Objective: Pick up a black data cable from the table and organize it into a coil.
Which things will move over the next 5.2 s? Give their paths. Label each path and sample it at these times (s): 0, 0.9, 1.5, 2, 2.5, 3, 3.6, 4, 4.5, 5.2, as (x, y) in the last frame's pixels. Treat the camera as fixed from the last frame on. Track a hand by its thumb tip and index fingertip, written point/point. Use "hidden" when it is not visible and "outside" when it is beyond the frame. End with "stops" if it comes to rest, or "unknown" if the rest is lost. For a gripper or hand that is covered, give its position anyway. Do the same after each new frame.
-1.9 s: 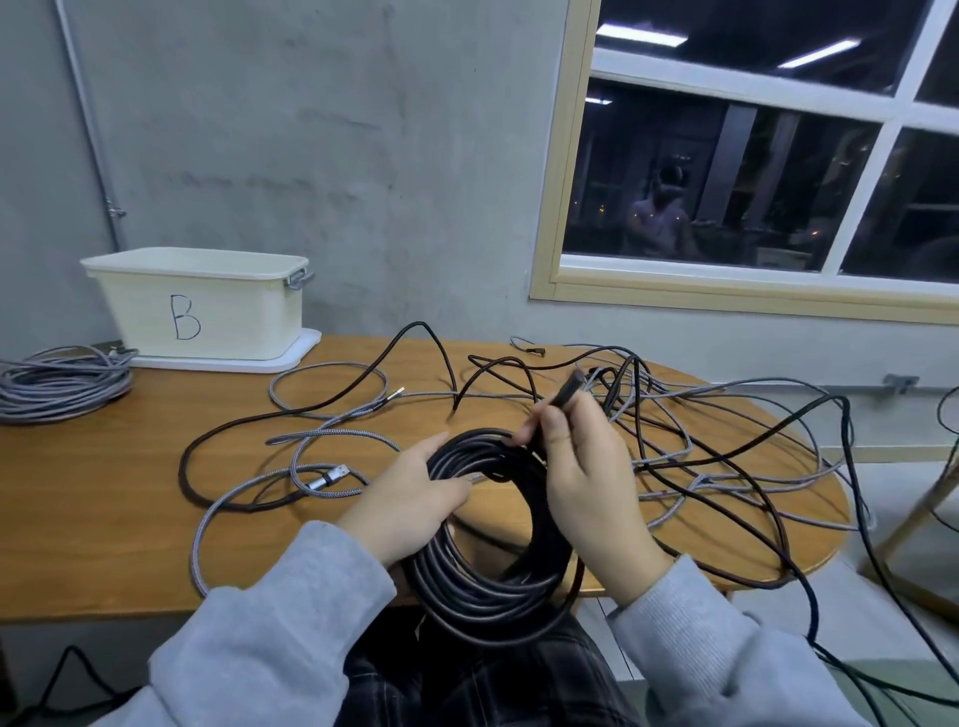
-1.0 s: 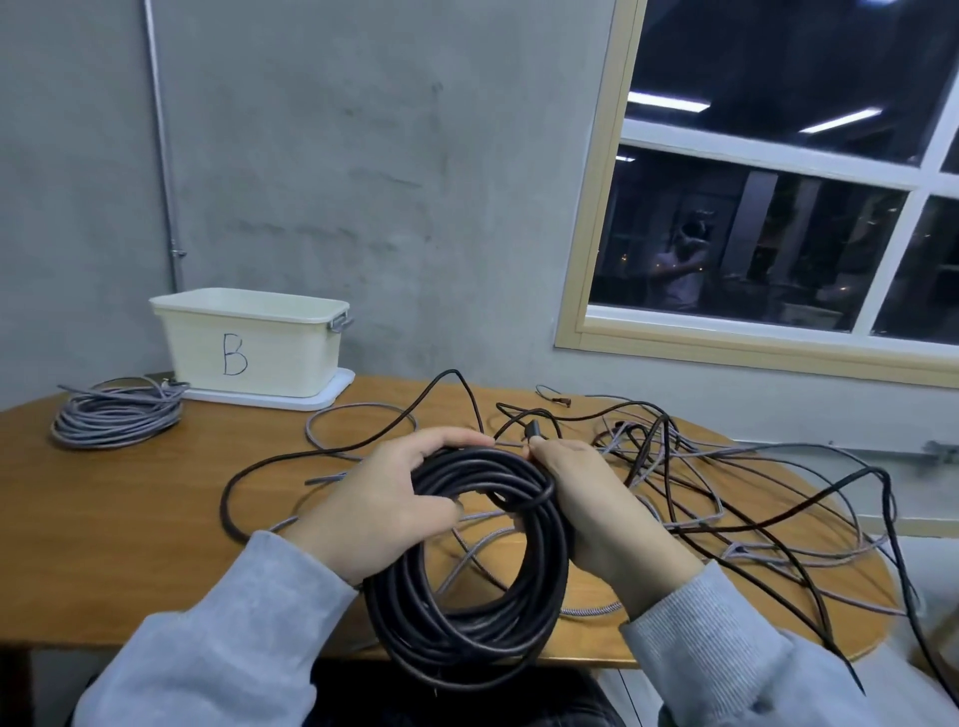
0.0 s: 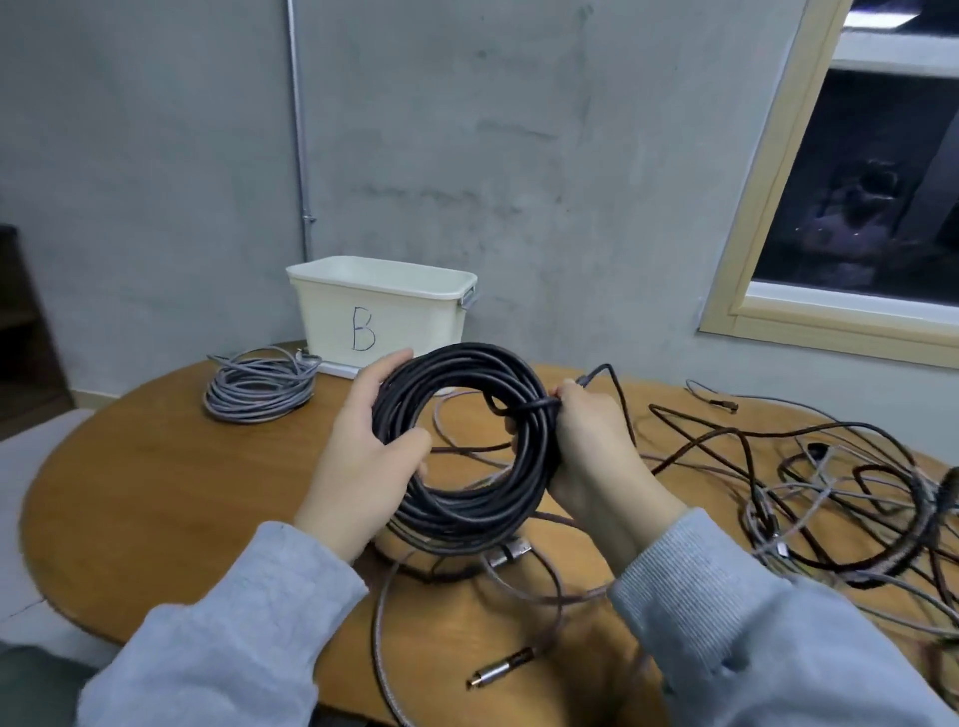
coiled black data cable: (465, 447) (364, 391) (381, 386) (377, 401) (361, 391) (362, 387) (366, 378) (357, 386) stops
left hand: (419, 433)/(424, 348) (348, 373)/(348, 342) (403, 391)/(394, 356) (388, 409)/(389, 399) (362, 399)/(363, 392) (366, 383)/(355, 351) (369, 383)/(363, 348) (357, 373)/(357, 355) (345, 358)/(350, 345) (350, 356)/(355, 338)
right hand: (556, 391)/(527, 396) (416, 355)/(399, 363) unknown

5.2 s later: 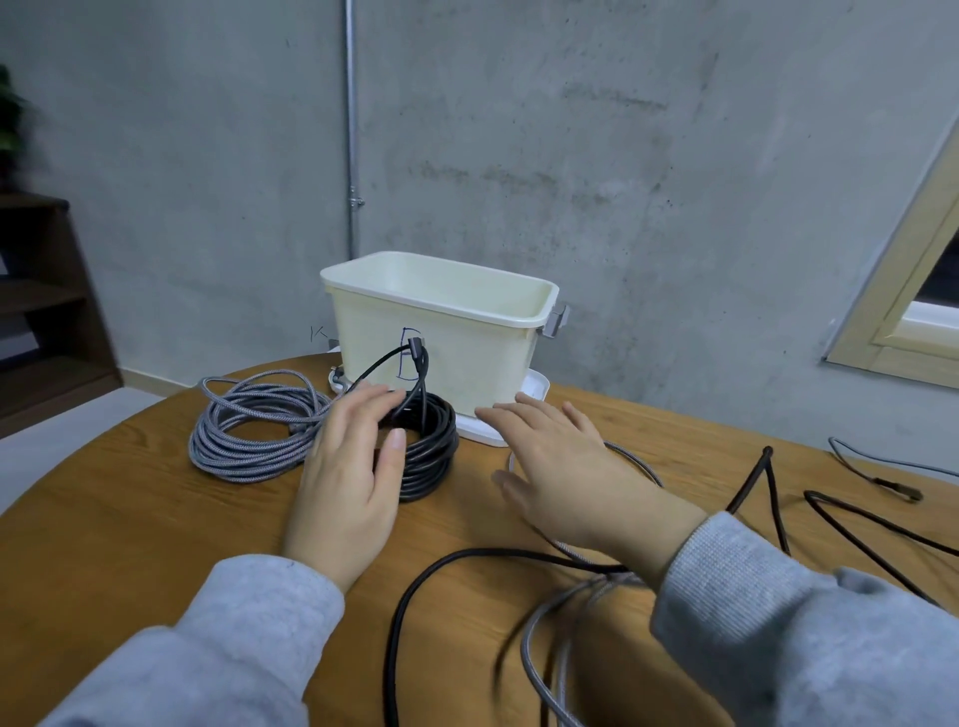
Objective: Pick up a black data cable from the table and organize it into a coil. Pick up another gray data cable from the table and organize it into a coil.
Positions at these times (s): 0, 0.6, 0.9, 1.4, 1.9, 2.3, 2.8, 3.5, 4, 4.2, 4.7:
gray braided data cable: (547, 607) (547, 607) (547, 607) (547, 607) outside outside outside outside (684, 580) (679, 554) (903, 514)
left hand: (394, 426)/(403, 389) (552, 669)/(557, 580) outside outside outside outside outside/(483, 713) unknown
right hand: (495, 458)/(472, 394) outside/(696, 583) outside outside outside outside outside outside outside outside outside

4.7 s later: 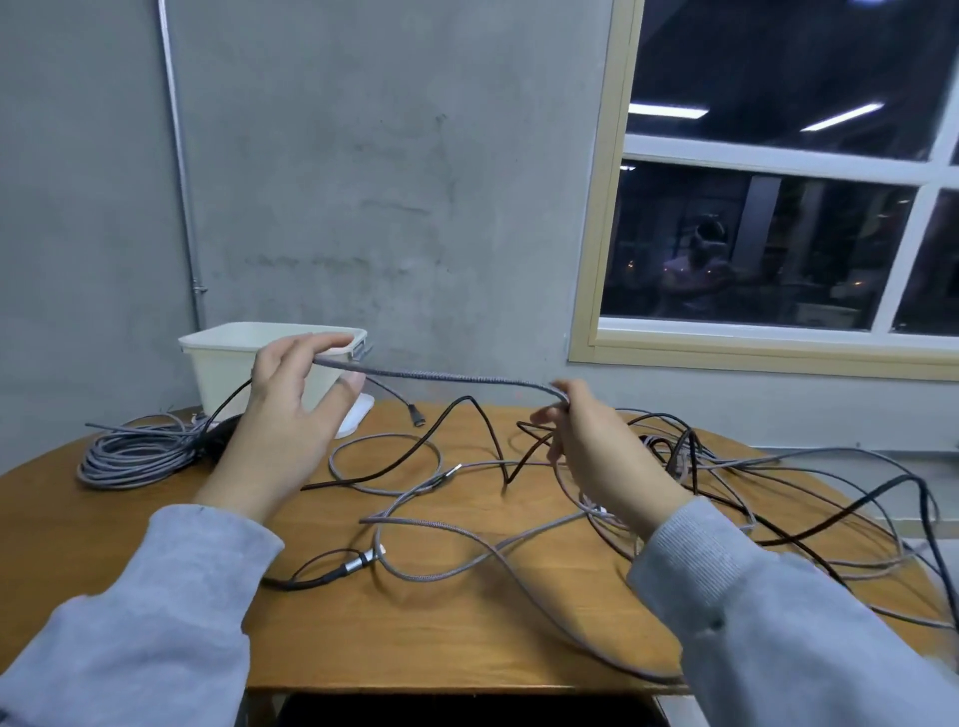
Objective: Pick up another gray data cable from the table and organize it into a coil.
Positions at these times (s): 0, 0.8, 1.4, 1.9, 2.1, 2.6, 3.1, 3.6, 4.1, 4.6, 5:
gray braided data cable: (457, 379) (575, 360) (520, 450) (496, 483) (484, 497) (473, 502) (492, 513) (491, 533) (486, 534) (465, 546) (484, 558)
left hand: (355, 380)/(362, 339) (483, 418)/(511, 416) (490, 395)/(508, 420) (446, 456)/(477, 464) (439, 503)/(464, 507) (437, 524)/(460, 515) (442, 521)/(424, 466) (464, 520)/(487, 531) (454, 516)/(463, 551) (402, 510)/(409, 523) (440, 523)/(458, 510)
right hand: (555, 418)/(546, 379) (726, 326)/(714, 327) (582, 438)/(577, 442) (544, 486)/(557, 439) (524, 533)/(547, 480) (505, 526)/(531, 522) (550, 516)/(537, 531) (541, 518)/(529, 535) (547, 523)/(542, 472) (564, 526)/(553, 513) (525, 531)/(545, 479)

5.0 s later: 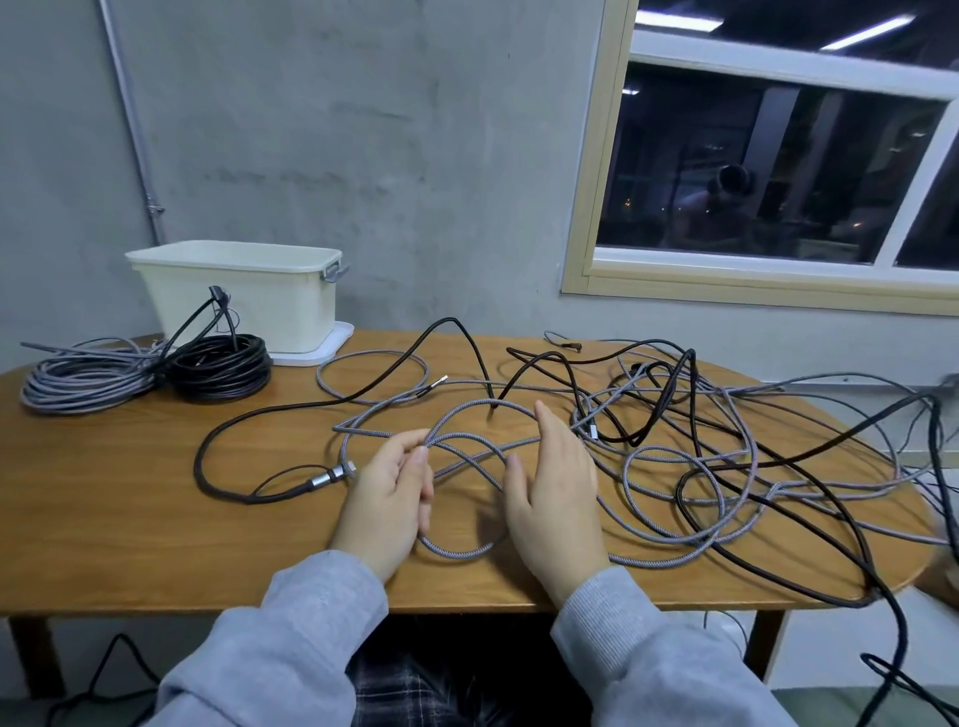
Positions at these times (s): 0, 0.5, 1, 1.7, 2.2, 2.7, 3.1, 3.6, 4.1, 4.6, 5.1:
gray braided data cable: (465, 480) (456, 493) (479, 500) (485, 488) (472, 485) (481, 497) (465, 512) (442, 494) (421, 470) (435, 466) (440, 486)
left hand: (417, 444)/(436, 430) (413, 441)/(440, 440) (444, 463)/(455, 463) (455, 481)/(475, 487) (444, 472)/(443, 446) (445, 469)/(455, 458) (438, 457)/(460, 492) (390, 428)/(398, 482) (359, 431)/(385, 467) (390, 442)/(417, 464) (406, 437)/(432, 444)
right hand: (510, 451)/(533, 399) (481, 461)/(483, 434) (512, 448)/(504, 427) (520, 442)/(512, 426) (523, 458)/(512, 428) (515, 447)/(513, 443) (488, 459)/(483, 454) (493, 458)/(487, 441) (510, 452)/(509, 452) (498, 459)/(500, 458) (503, 456)/(498, 446)

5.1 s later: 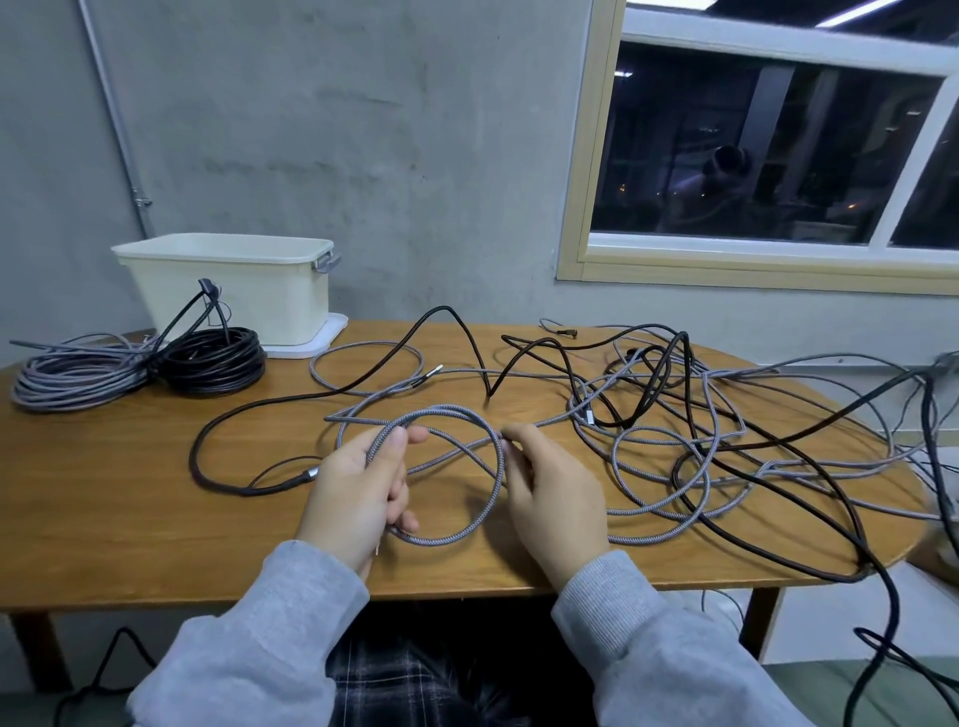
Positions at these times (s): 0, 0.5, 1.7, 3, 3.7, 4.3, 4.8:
gray braided data cable: (436, 474) (489, 473) (452, 403) (514, 482) (462, 423) (472, 440) (481, 450)
left hand: (401, 426)/(426, 432) (453, 439)/(480, 453) (411, 355)/(434, 430) (478, 401)/(509, 494) (395, 360)/(437, 404) (428, 379)/(494, 415) (429, 363)/(518, 414)
right hand: (498, 443)/(493, 433) (568, 386)/(561, 387) (504, 455)/(468, 439) (483, 441)/(531, 423) (575, 394)/(577, 381) (476, 446)/(487, 390) (520, 430)/(493, 410)

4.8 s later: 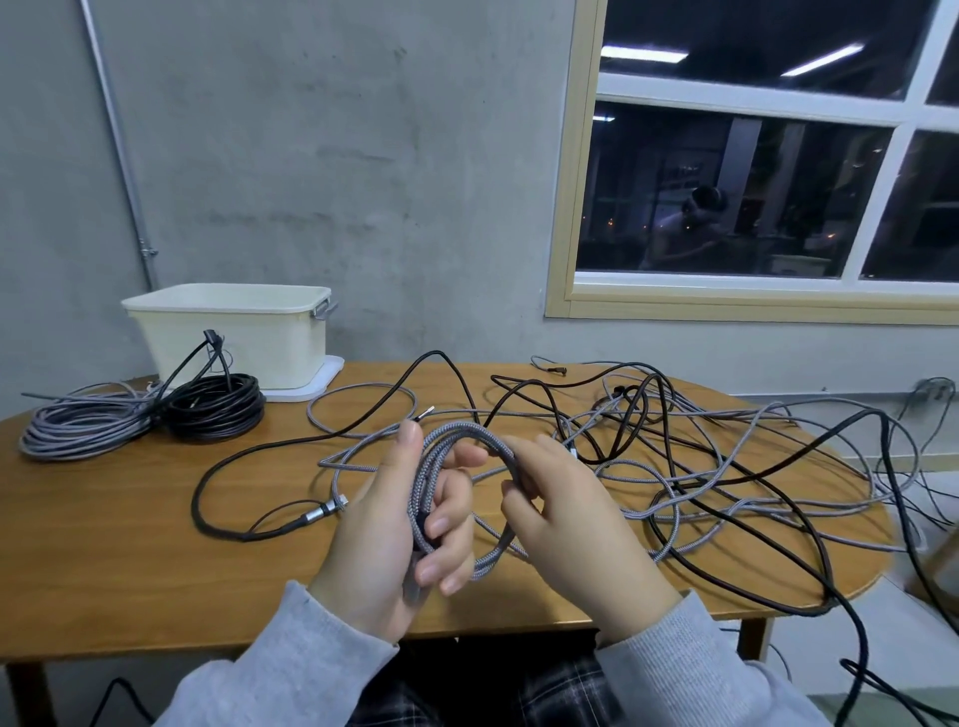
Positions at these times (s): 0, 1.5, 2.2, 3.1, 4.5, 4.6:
gray braided data cable: (465, 496) (423, 468) (408, 455) (562, 438) (445, 444) (424, 487)
left hand: (416, 421)/(495, 465) (375, 408)/(423, 442) (390, 414)/(411, 464) (565, 368)/(559, 412) (432, 355)/(445, 401) (404, 368)/(422, 413)
right hand: (501, 476)/(476, 457) (516, 476)/(535, 487) (476, 518)/(440, 483) (703, 373)/(734, 407) (419, 464)/(421, 408) (391, 447)/(407, 448)

